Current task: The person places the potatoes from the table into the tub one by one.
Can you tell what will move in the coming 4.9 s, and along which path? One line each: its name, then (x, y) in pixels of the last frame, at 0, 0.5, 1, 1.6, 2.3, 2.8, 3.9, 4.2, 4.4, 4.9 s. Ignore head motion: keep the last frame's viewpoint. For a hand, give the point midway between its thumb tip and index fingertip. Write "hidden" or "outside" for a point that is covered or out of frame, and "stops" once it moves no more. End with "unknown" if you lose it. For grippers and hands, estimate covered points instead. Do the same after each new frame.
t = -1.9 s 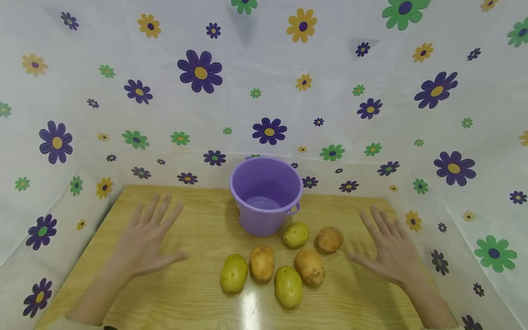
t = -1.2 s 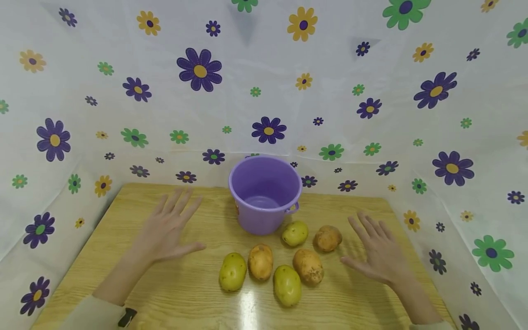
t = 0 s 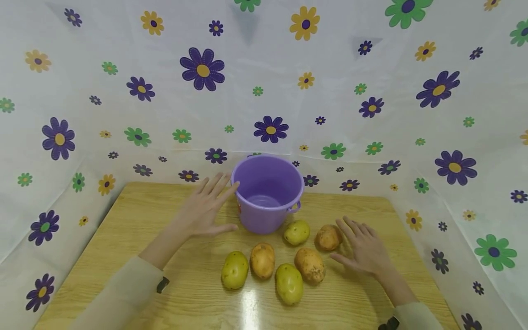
small round brown potato: (329, 237) (329, 237) (329, 237) (328, 238) (326, 238) (328, 235) (331, 212) (327, 206) (325, 202) (318, 194)
left hand: (240, 203) (246, 197) (251, 194) stops
right hand: (332, 235) (328, 233) (325, 232) (324, 233) (321, 233) (324, 231) (326, 209) (322, 203) (320, 200) (313, 193)

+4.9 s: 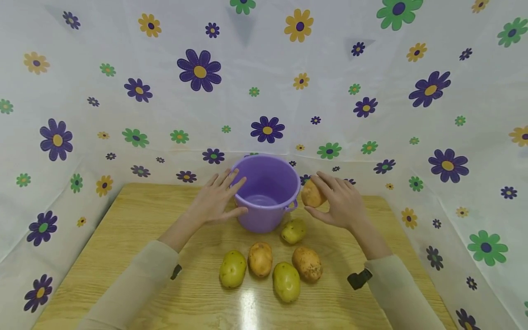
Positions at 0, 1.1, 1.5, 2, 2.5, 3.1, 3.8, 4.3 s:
small round brown potato: (314, 192) (289, 184) (281, 182) (275, 182) (268, 185) (268, 190) (246, 198) hidden
right hand: (309, 191) (285, 183) (277, 180) (271, 182) (264, 183) (264, 185) (265, 186) (266, 193)

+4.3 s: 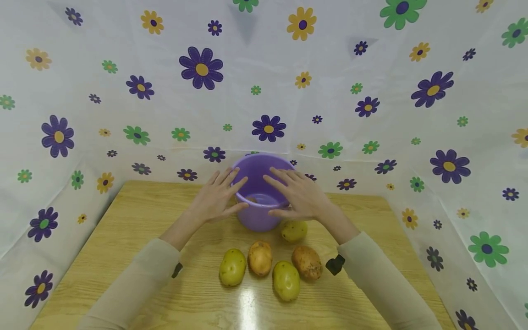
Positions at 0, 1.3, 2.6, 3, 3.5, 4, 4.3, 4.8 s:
right hand: (267, 192) (286, 227) (297, 261) (299, 264) stops

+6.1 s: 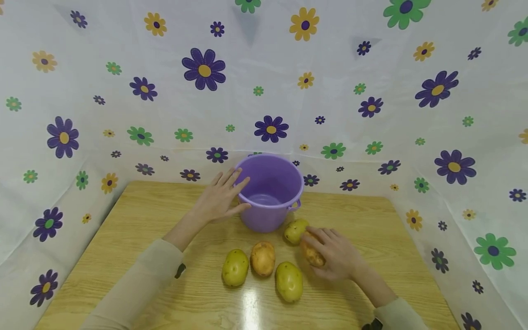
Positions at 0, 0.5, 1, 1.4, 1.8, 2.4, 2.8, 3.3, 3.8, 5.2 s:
large speckled brown potato: (313, 250) (309, 240) (307, 230) (304, 221) (297, 210) (291, 195) (288, 187) (282, 180) (277, 179) (273, 182)
right hand: (307, 247) (301, 239) (299, 228) (296, 218) (289, 207) (283, 194) (281, 186) (276, 181) (270, 180) (267, 183)

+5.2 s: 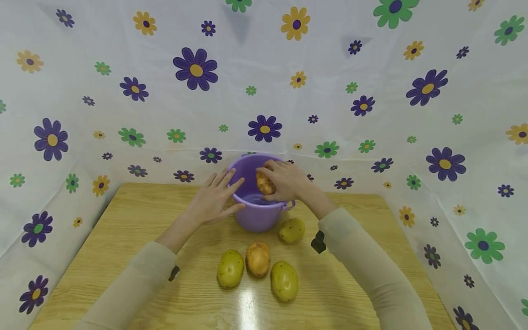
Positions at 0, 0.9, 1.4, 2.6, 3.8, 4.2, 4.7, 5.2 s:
large speckled brown potato: (266, 182) (250, 195) stops
right hand: (261, 183) (259, 181) (263, 180) (279, 191) (299, 213) (299, 218) (295, 224) (290, 228)

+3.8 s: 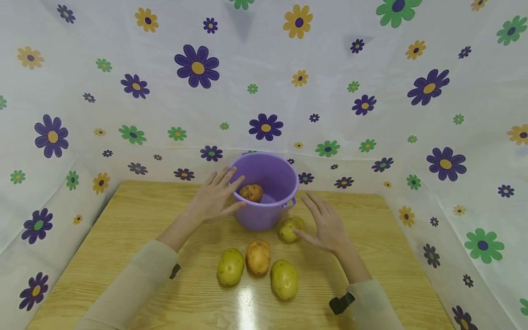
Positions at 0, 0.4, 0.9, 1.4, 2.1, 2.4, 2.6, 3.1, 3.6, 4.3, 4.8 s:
small yellow-green potato: (291, 229) (291, 229) (291, 229) (291, 229) (290, 231) (290, 230) (290, 231) (290, 232) (293, 236) (297, 239) (300, 239)
right hand: (299, 211) (300, 216) (295, 223) (291, 226) (285, 226) (285, 227) (284, 228) (285, 229) (288, 233) (292, 237) (295, 236)

